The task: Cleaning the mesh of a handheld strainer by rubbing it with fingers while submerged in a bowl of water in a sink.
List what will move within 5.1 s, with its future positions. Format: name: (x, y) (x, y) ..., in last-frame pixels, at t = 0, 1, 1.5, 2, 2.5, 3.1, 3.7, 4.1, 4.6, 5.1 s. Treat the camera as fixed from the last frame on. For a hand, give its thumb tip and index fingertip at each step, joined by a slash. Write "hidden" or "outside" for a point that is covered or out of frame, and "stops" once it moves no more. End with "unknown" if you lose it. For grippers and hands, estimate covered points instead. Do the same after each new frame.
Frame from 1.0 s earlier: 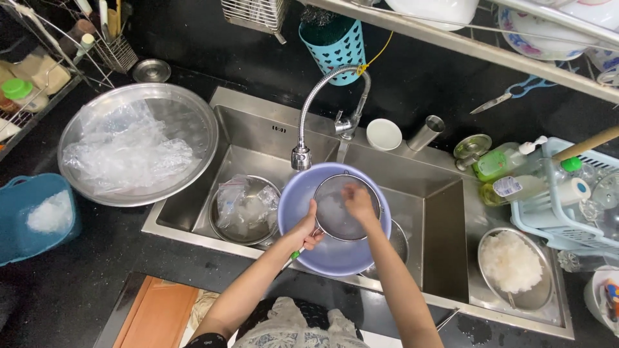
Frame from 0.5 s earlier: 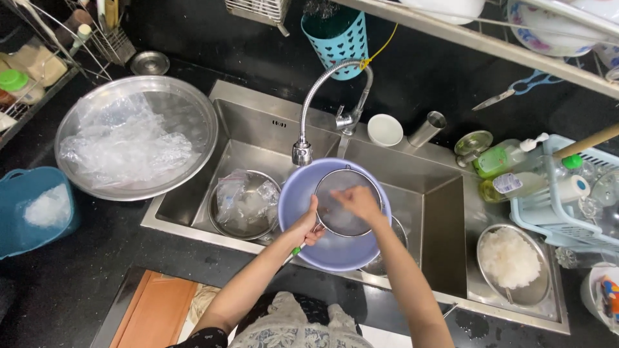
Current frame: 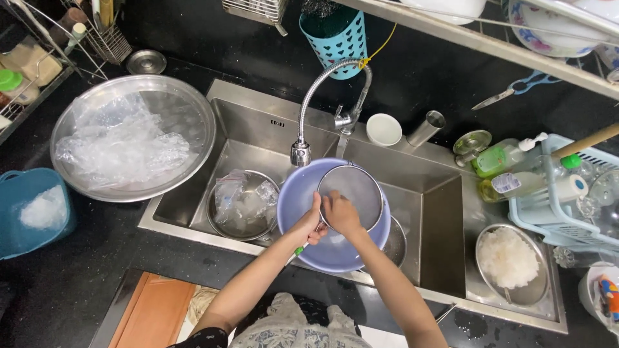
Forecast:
right hand: (323, 198)/(330, 199) (333, 199)/(339, 193) (331, 206)/(344, 208) (325, 209)/(333, 215) (327, 210)/(336, 222) (335, 211)/(339, 207) (326, 207)/(330, 209) (325, 202)/(331, 212) stops

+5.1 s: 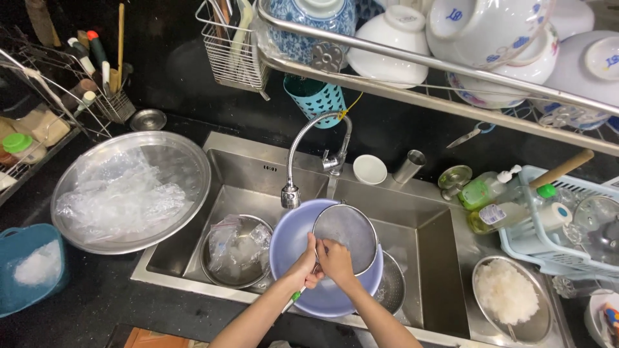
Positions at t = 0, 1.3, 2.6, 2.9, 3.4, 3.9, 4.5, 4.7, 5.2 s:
metal mesh strainer with green handle: (344, 241) (347, 234) (345, 231) (345, 232) (345, 228) (343, 229) (344, 232) (346, 233) (340, 238)
left hand: (311, 231)/(321, 269) (313, 228)/(326, 267) (308, 227)/(330, 261) (311, 227)/(334, 256) (308, 220)/(323, 262) (305, 223)/(322, 261) (306, 222)/(322, 260) (310, 223)/(323, 264) (305, 230)/(316, 269)
right hand: (319, 242)/(321, 255) (322, 237)/(325, 247) (318, 233)/(324, 241) (318, 234)/(322, 247) (338, 219)/(340, 222) (319, 239)/(327, 245) (320, 238)/(328, 256) (324, 241)/(330, 257) (335, 231)/(335, 232)

